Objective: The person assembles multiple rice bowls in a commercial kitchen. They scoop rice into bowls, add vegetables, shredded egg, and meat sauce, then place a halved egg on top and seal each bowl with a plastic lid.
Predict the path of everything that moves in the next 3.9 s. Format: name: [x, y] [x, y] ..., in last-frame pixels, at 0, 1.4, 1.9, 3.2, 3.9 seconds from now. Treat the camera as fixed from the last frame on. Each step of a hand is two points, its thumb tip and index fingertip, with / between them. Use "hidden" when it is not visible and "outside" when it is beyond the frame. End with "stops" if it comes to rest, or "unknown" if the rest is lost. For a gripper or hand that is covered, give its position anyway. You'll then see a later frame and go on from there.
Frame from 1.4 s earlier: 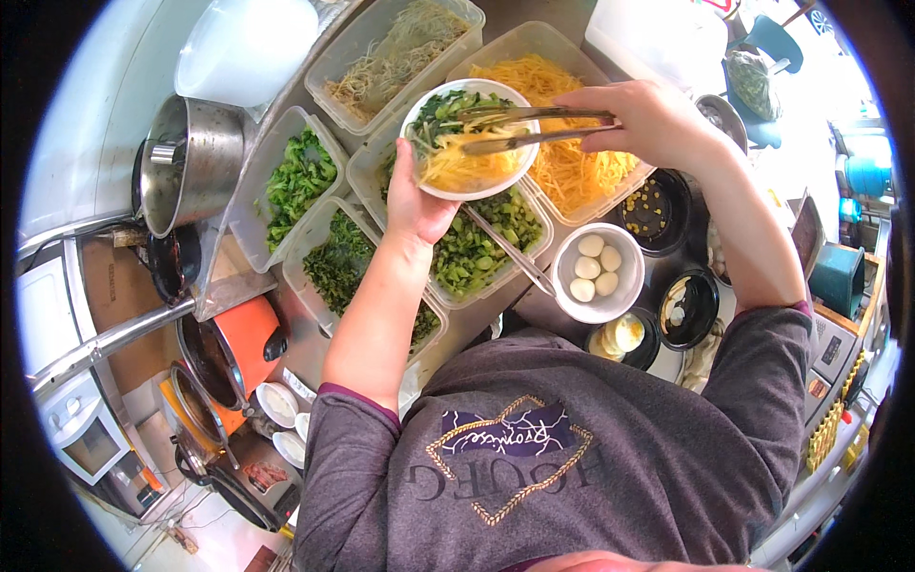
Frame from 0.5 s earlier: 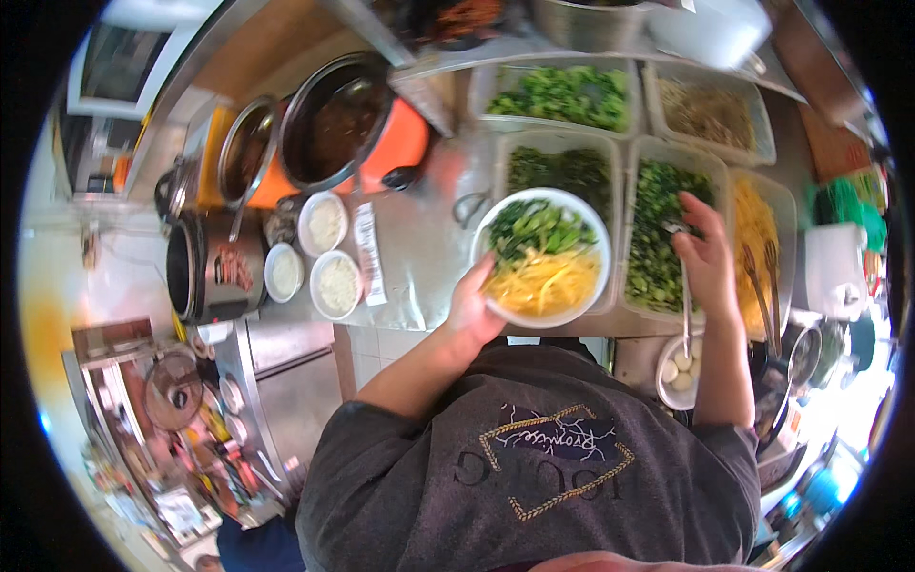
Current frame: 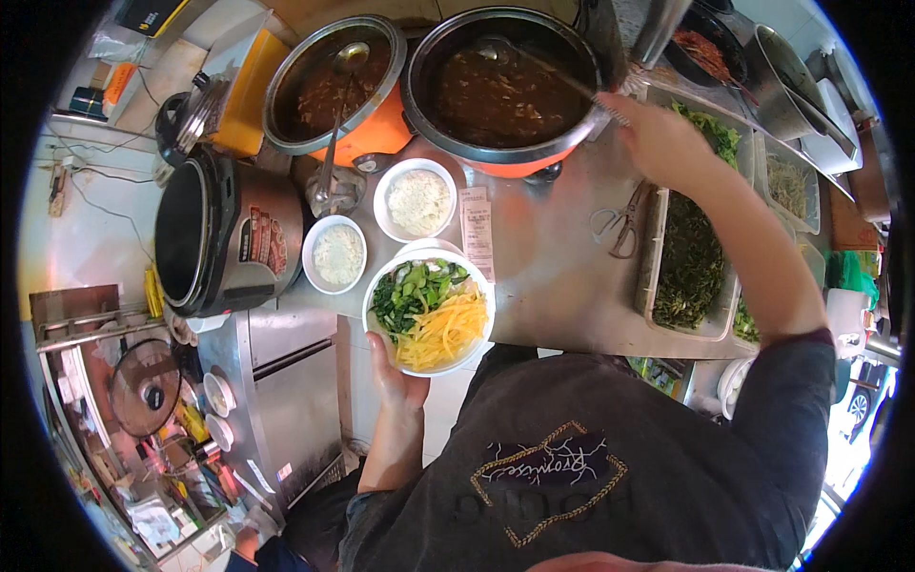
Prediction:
white bowl with greens and yellow shreds: [429, 312] [418, 239] [427, 193] [459, 140] [548, 281]
long metal ladle: [543, 69] [548, 131] [584, 124] [576, 81] hidden
left hand: [368, 330]/[395, 300] [348, 257]/[384, 232] [359, 224]/[395, 197] [406, 176]/[424, 160] [500, 281]/[524, 269]
right hand: [615, 132]/[601, 90] [657, 190]/[633, 171] [697, 187]/[673, 165] [656, 169]/[642, 132] [840, 139]/[837, 135]

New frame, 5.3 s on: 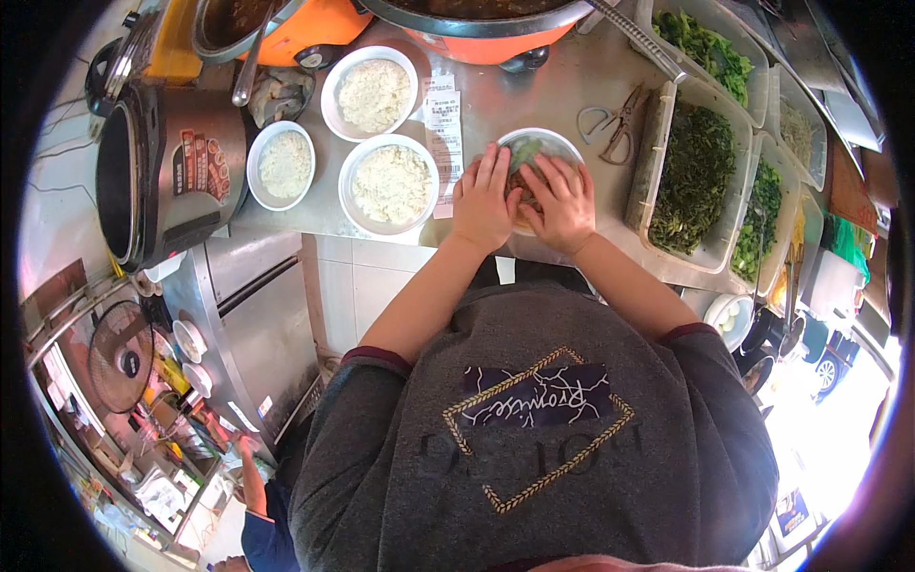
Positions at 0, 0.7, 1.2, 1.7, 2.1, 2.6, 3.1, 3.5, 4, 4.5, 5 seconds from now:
white bowl with greens and yellow shreds: [538, 177] [529, 185] [538, 178] [492, 242] [315, 332] [228, 376] [218, 385] stops
clear plastic lid: [538, 174] [529, 183] [539, 175] [491, 239] [311, 332] [226, 376] [217, 385] stops
paper order receipt: [443, 129] [457, 120] [451, 207] [376, 260] [260, 381] [242, 420] stops
white bowl of rice: [389, 184] [389, 184] [389, 184] [389, 184] [389, 184] [389, 184] [389, 184] [394, 185] [616, 208] [710, 132] [698, 142]
metal serving spoon: hidden hidden hidden hidden hidden hidden hidden [760, 251] [724, 136] [690, 212] [748, 213]
left hand: [518, 192]/[502, 149] [472, 247]/[464, 221] [480, 219]/[492, 213] [419, 245]/[437, 235] [305, 355]/[314, 324] [223, 384]/[229, 379] [255, 280]/[253, 274] [344, 190]/[345, 190] [457, 182]/[485, 146] [622, 101]/[632, 90] [595, 107]/[592, 91]
right hand: [534, 189]/[536, 154] [478, 109]/[494, 107] [582, 174]/[597, 158] [540, 228]/[531, 196] [371, 292]/[363, 252] [377, 312]/[381, 299] [477, 307]/[482, 289] [756, 272]/[766, 254] [715, 182]/[713, 139] [693, 231]/[677, 204] [747, 253]/[735, 219]

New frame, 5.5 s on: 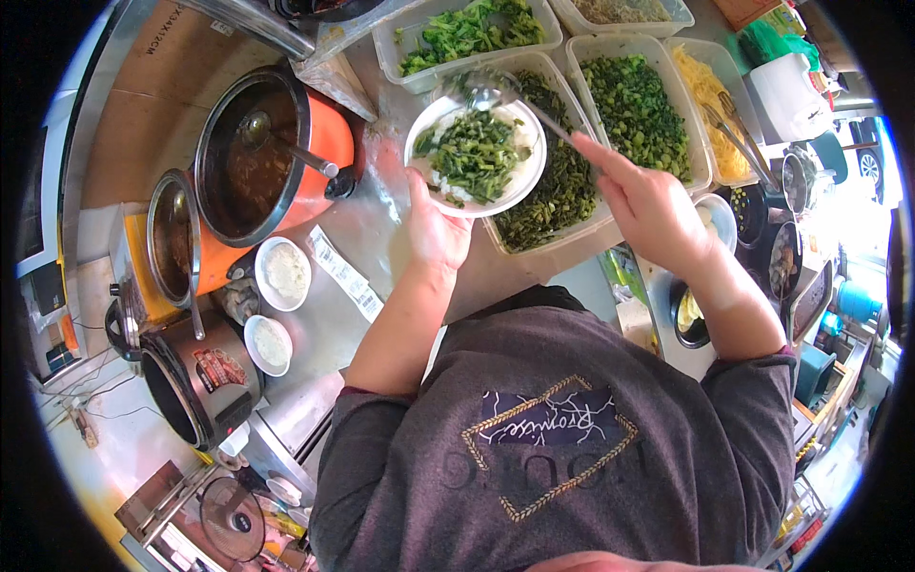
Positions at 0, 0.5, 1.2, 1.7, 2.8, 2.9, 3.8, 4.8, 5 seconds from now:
long metal ladle: [293, 149] [293, 149] [293, 149] [293, 149] [259, 175] [267, 184] [272, 211] [230, 203] [243, 196]
white bowl of rice: [475, 153] [468, 160] [486, 185] [452, 214] [262, 340] [259, 339] [232, 325] [184, 251] [188, 246]
metal serving spoon: [540, 117] [537, 188] [524, 188] [544, 169] [554, 180] stops
left hand: [407, 170]/[438, 143] [405, 177]/[432, 149] [415, 206]/[439, 174] [392, 234]/[421, 197] [270, 357]/[286, 324] unknown
right hand: [605, 188]/[579, 139] [602, 240]/[575, 203] [583, 239]/[560, 205] [589, 235]/[576, 198] [325, 148]/[310, 135] [335, 155]/[328, 145] [363, 212]/[353, 196] [340, 216]/[324, 181] [378, 235]/[342, 192]

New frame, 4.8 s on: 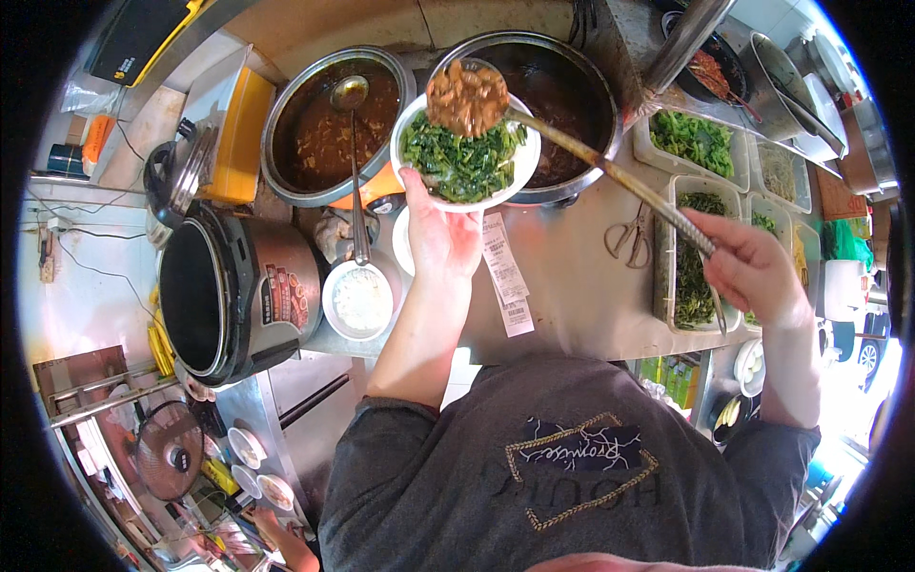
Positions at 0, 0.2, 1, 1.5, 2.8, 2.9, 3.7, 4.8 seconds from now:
metal tongs: [811, 315] [811, 315] [811, 315] [803, 301] [742, 439] [746, 437] [788, 427] [782, 369]
long metal ladle: [593, 160] [598, 163] [603, 185] hidden hidden hidden hidden hidden
white bowl of rice: [466, 149] [471, 147] [490, 276] [669, 334] [742, 374] [742, 375] [760, 382] [779, 353]
round fried egg: hidden hidden [729, 415] [729, 415] [748, 407] [753, 403] [745, 355] [773, 329]
braised chicken leg: hidden hidden hidden [798, 415] hidden hidden [790, 408] [789, 335]
left hand: [404, 171]/[432, 140] [407, 165]/[441, 133] [424, 279]/[475, 241] [662, 316]/[667, 297] [759, 350]/[741, 349] [759, 351]/[741, 351] [778, 354]/[763, 358] [784, 327]/[778, 336]
right hand: [709, 261]/[681, 218] [702, 285]/[685, 235] [611, 210]/[586, 199] [797, 323]/[814, 316] [725, 471]/[738, 463] [729, 471]/[742, 464] [779, 443]/[786, 443] [773, 410]/[788, 395]

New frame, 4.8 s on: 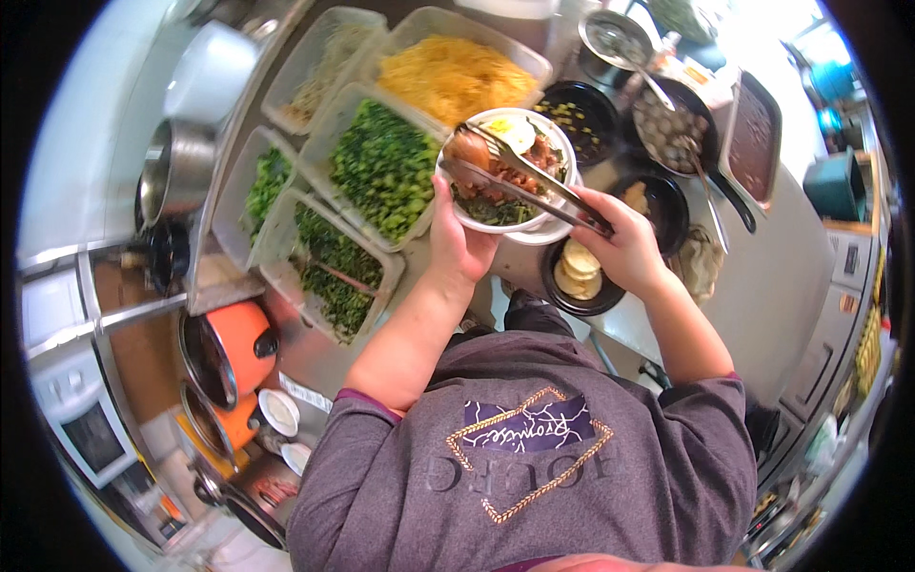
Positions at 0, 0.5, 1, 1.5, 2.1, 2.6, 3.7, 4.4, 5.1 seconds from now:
metal tongs: [526, 179] [368, 284] [417, 165] [417, 165] [417, 165] [417, 165] [417, 165] [417, 165] hidden
white bowl of rice: [502, 172] [307, 299] [316, 379] [354, 364] [346, 365] [353, 360] [344, 364] [357, 343] [365, 448]
round fried egg: [508, 134] [302, 262] [308, 365] [350, 349] [348, 344] [357, 337] [351, 333] [361, 314] [371, 434]
braised chicken leg: [467, 154] [319, 309] [327, 389] [370, 370] [365, 373] [375, 366] [365, 364] [380, 346] [377, 441]
clear plastic lid: hidden hidden hidden [238, 63] [357, 378] [353, 361] [344, 364] [356, 342] [365, 448]
paper order receipt: [305, 392] [305, 392] [305, 392] [305, 392] [305, 392] [305, 392] [335, 384] [318, 375] hidden
left hand: [434, 176]/[480, 161] [277, 341]/[293, 306] [299, 414]/[304, 383] [340, 392]/[346, 368] [324, 400]/[337, 379] [355, 374]/[332, 366] [341, 393]/[343, 381] [331, 382]/[326, 388] [370, 466]/[370, 451]
right hand: [575, 233]/[574, 188] [417, 293]/[379, 264] [333, 120]/[333, 93] [249, 68]/[247, 54] [354, 363]/[341, 348] [342, 341]/[332, 330] [346, 368]/[335, 347] [352, 329]/[349, 312] [344, 435]/[337, 425]

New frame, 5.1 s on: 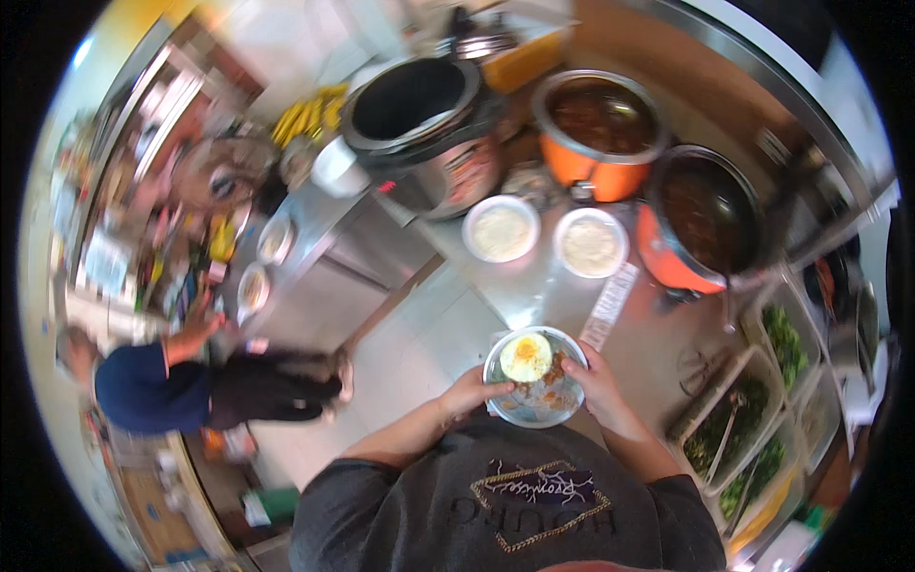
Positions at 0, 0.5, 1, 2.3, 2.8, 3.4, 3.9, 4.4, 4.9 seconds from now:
metal tongs: hidden hidden hidden hidden [734, 490] [806, 357] [794, 344] [782, 388] [793, 363]
white bowl of rice: [535, 376] [278, 321] [231, 304] hidden hidden hidden hidden hidden hidden
round fried egg: [526, 357] [264, 322] hidden hidden hidden hidden hidden hidden hidden
braised chicken leg: [540, 395] [286, 319] hidden hidden hidden hidden hidden hidden hidden
clear plastic lid: [535, 376] [278, 320] [231, 302] hidden hidden hidden hidden hidden hidden
white bowl of rice: [590, 243] [590, 243] [590, 243] [590, 243] [594, 278] [728, 395] [741, 418] [739, 415] hidden
left hand: [512, 381]/[518, 366] [269, 335]/[275, 325] [225, 286]/[226, 280] [552, 250]/[547, 252] [546, 259]/[554, 250] [675, 353]/[683, 354] [707, 383]/[706, 391] [703, 383]/[703, 391] unknown
right hand: [564, 361]/[565, 338] [474, 333]/[471, 331] [459, 365]/[462, 366] [744, 479]/[755, 471] [724, 514]/[746, 514] [804, 388]/[811, 374] [792, 354]/[797, 344] [789, 410]/[791, 408] [792, 379]/[798, 374]

